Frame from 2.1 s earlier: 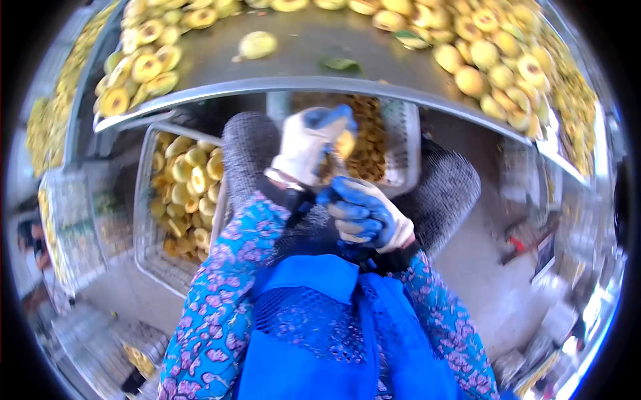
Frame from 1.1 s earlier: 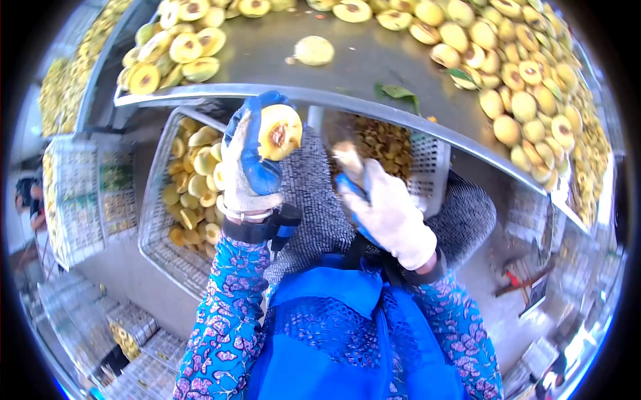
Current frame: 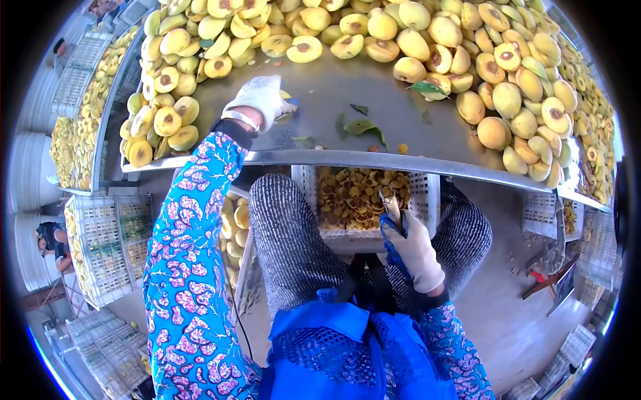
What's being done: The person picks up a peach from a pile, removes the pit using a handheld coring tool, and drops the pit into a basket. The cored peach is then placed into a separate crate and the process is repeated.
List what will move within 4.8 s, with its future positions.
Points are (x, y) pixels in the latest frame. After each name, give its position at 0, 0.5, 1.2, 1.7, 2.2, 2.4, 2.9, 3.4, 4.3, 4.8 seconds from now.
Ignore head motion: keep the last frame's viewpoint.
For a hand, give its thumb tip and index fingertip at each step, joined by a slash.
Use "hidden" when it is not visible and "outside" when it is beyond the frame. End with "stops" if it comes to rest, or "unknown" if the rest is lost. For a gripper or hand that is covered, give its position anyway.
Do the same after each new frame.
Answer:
metal coring tool: (392, 210) (364, 207) (357, 228) (391, 218) (375, 249) (349, 232) (344, 232) (336, 230) (354, 208) (345, 231)
yellow peach half: (281, 101) (304, 177) (320, 207) (312, 211) (313, 216) (329, 212) (341, 213) (335, 210) (337, 239) (333, 213)
left hand: (295, 106)/(280, 85) (259, 149)/(308, 138) (298, 190)/(324, 165) (273, 181)/(319, 173) (280, 183)/(321, 178) (301, 184)/(340, 173) (329, 191)/(340, 189) (326, 190)/(331, 190) (318, 210)/(345, 203) (329, 203)/(332, 181)
right hand: (385, 226)/(394, 222) (354, 236)/(366, 228) (343, 252)/(359, 243) (369, 243)/(378, 236) (353, 272)/(373, 245) (343, 257)/(360, 247) (340, 253)/(352, 246) (334, 250)/(346, 246) (352, 231)/(365, 221) (339, 253)/(355, 247)

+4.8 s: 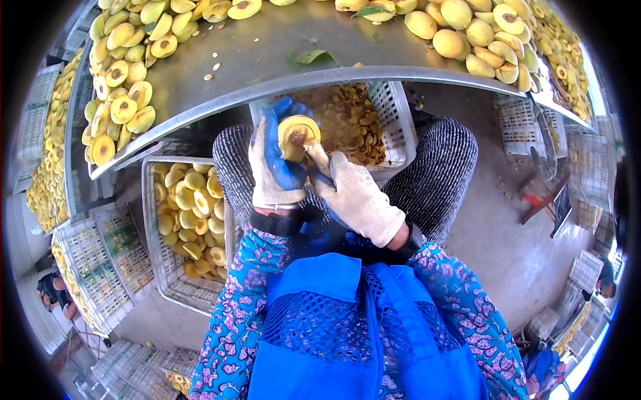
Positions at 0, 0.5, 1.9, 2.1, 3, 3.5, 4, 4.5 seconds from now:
metal coring tool: (317, 155) (309, 157) hidden hidden (309, 166) (308, 164) (307, 162) (309, 151)
yellow peach half: (298, 137) (300, 136) (313, 148) (319, 152) (309, 149) (320, 146) (304, 138) (316, 132)
left hand: (290, 121)/(290, 105) (277, 113)/(293, 112) (307, 121)/(306, 128) (309, 113)/(309, 123) (297, 114)/(302, 122) (319, 116)/(320, 123) (291, 113)/(298, 117) (308, 111)/(312, 115)
right hand: (316, 180)/(332, 171) (312, 180)/(321, 174) (309, 195)/(314, 200) (323, 227)/(324, 220) (310, 181)/(312, 180) (312, 184)/(318, 185) (297, 177)/(301, 179) (307, 172)/(307, 174)

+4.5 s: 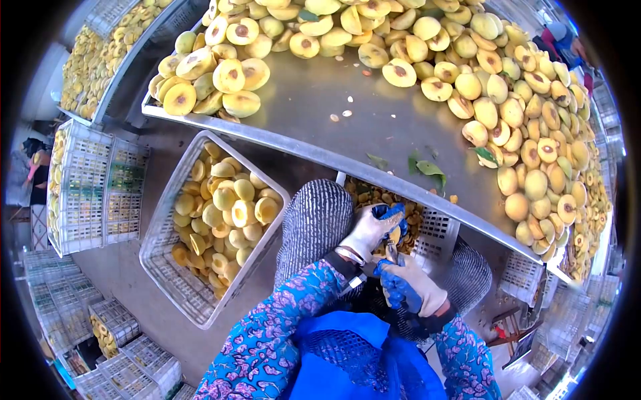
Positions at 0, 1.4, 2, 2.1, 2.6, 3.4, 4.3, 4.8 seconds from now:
metal coring tool: (392, 252) (400, 238) (405, 230) (407, 232) (418, 242) (447, 225) (406, 260) (393, 261)
yellow peach half: hidden hidden hidden hidden hidden (423, 257) (419, 247) (404, 247)
left hand: (401, 213)/(399, 215) (186, 38)/(183, 34) (249, 20)/(243, 16) (249, 20)/(244, 18) (275, 49)/(266, 42) (435, 236)/(441, 222) (418, 220)/(423, 224) (405, 218)/(406, 229)
right hand: (382, 268)/(379, 267) (384, 252)/(396, 252) (387, 245)/(400, 237) (391, 246)/(403, 238) (403, 254)/(412, 249) (437, 243)/(433, 240) (395, 279)/(405, 274) (387, 279)/(394, 273)

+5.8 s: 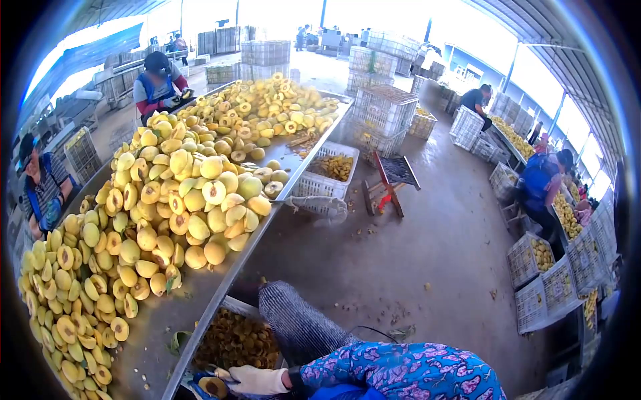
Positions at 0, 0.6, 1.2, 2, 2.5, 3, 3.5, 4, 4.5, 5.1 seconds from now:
metal coring tool: (222, 374) (205, 344) (228, 382) outside outside (223, 367) (223, 344) (232, 335) stops
yellow peach half: (212, 386) (212, 383) (207, 385) (224, 386) (225, 389) outside hidden hidden hidden hidden
left hand: (201, 375)/(213, 373) (184, 384)/(198, 367) (196, 382)/(198, 371) (203, 379)/(213, 378) (198, 382)/(219, 377) outside (123, 357)/(104, 343) (149, 178)/(134, 171) (145, 224)/(141, 222) (150, 212)/(145, 213)
right hand: (229, 385)/(233, 382) (210, 360)/(218, 361) (240, 394)/(241, 385) outside outside (232, 378)/(241, 379) (233, 354)/(241, 353) (231, 341)/(229, 339) (228, 339)/(234, 339) (232, 339)/(240, 341)

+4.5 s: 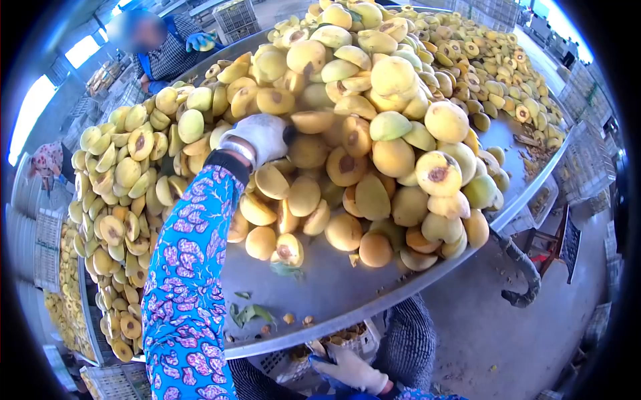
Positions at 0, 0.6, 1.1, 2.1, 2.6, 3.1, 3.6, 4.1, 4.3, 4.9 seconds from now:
metal coring tool: (317, 349) (318, 353) (321, 350) (320, 351) (328, 351) (320, 349) (313, 360) (252, 399) (255, 399) (264, 396)
yellow peach half: hidden hidden hidden hidden hidden hidden (200, 321) (230, 391) (231, 396) (244, 391)
left hand: (284, 144)/(279, 135) (299, 144)/(290, 137) (315, 163)/(317, 142) (297, 159)/(298, 145) (315, 115)/(302, 104) (321, 177)/(315, 150) (161, 322)/(189, 298) (199, 385)/(219, 376) (203, 392)/(223, 380) (220, 388)/(228, 376)
right hand: (312, 363)/(318, 353) (316, 370)/(322, 362) (314, 364)/(318, 353) (317, 368)/(323, 357) (325, 367)/(330, 357) (318, 367)/(323, 358) (307, 375)/(313, 373) outside outside outside

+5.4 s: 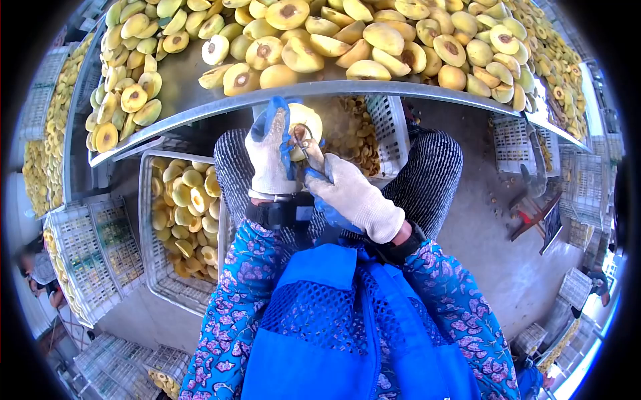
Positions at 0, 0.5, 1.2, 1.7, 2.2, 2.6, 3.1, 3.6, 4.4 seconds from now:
metal coring tool: (312, 153) (315, 152) (306, 163) (299, 170) (335, 172) (334, 155) (333, 124) (298, 151) (294, 168)
yellow peach half: (302, 128) (303, 132) (302, 142) (308, 147) (172, 183) hidden hidden hidden hidden
yellow peach half: (240, 80) (240, 80) (240, 80) (240, 80) (240, 80) (239, 73) (233, 88) (277, 135) (289, 147)
left hand: (280, 107)/(289, 105) (278, 114)/(291, 110) (283, 117)/(295, 120) (299, 119)/(302, 122) (142, 167)/(153, 158) (253, 75)/(235, 71) (203, 76)/(233, 64) (255, 113)/(273, 106) (265, 119)/(279, 129)
right hand: (307, 177)/(315, 173) (309, 176)/(323, 169) (302, 183)/(305, 191) (310, 180)/(298, 198) (332, 184)/(341, 174) (333, 171)/(339, 169) (325, 148)/(334, 156) (297, 178)/(314, 166) (293, 191)/(302, 184)

